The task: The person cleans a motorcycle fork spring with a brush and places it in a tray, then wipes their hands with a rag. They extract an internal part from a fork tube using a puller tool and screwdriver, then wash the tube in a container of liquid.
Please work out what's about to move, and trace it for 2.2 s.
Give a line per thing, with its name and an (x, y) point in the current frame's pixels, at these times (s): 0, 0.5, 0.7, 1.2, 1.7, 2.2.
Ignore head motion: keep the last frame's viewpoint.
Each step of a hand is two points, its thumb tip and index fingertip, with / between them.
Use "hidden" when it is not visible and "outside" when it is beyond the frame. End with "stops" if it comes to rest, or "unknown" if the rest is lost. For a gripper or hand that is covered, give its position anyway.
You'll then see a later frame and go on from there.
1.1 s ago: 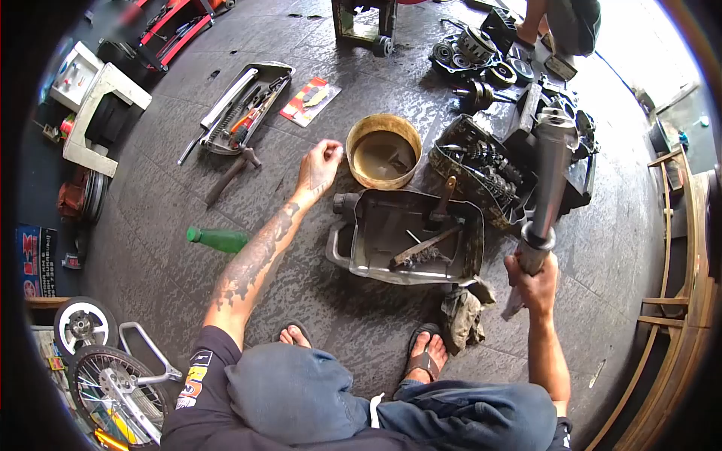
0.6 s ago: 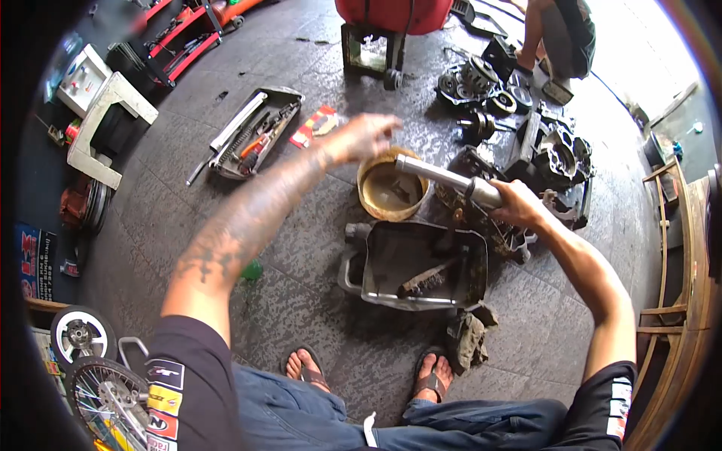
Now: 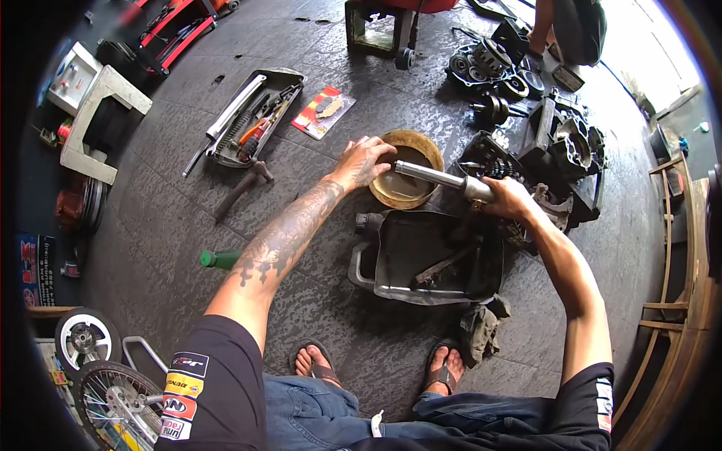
silver motorcycle fork tube: (474, 187) (475, 188) (480, 187) (490, 189) (491, 190) (489, 181)
left hand: (389, 169)/(392, 154) (392, 170)/(395, 160) (384, 169)/(386, 159) (369, 165)/(373, 156) (374, 178)/(375, 163) (389, 175)/(393, 162)
right hand: (486, 206)/(485, 185) (485, 207)/(484, 183) (492, 206)/(490, 184) (503, 209)/(499, 184) (503, 208)/(499, 185) (503, 201)/(500, 180)

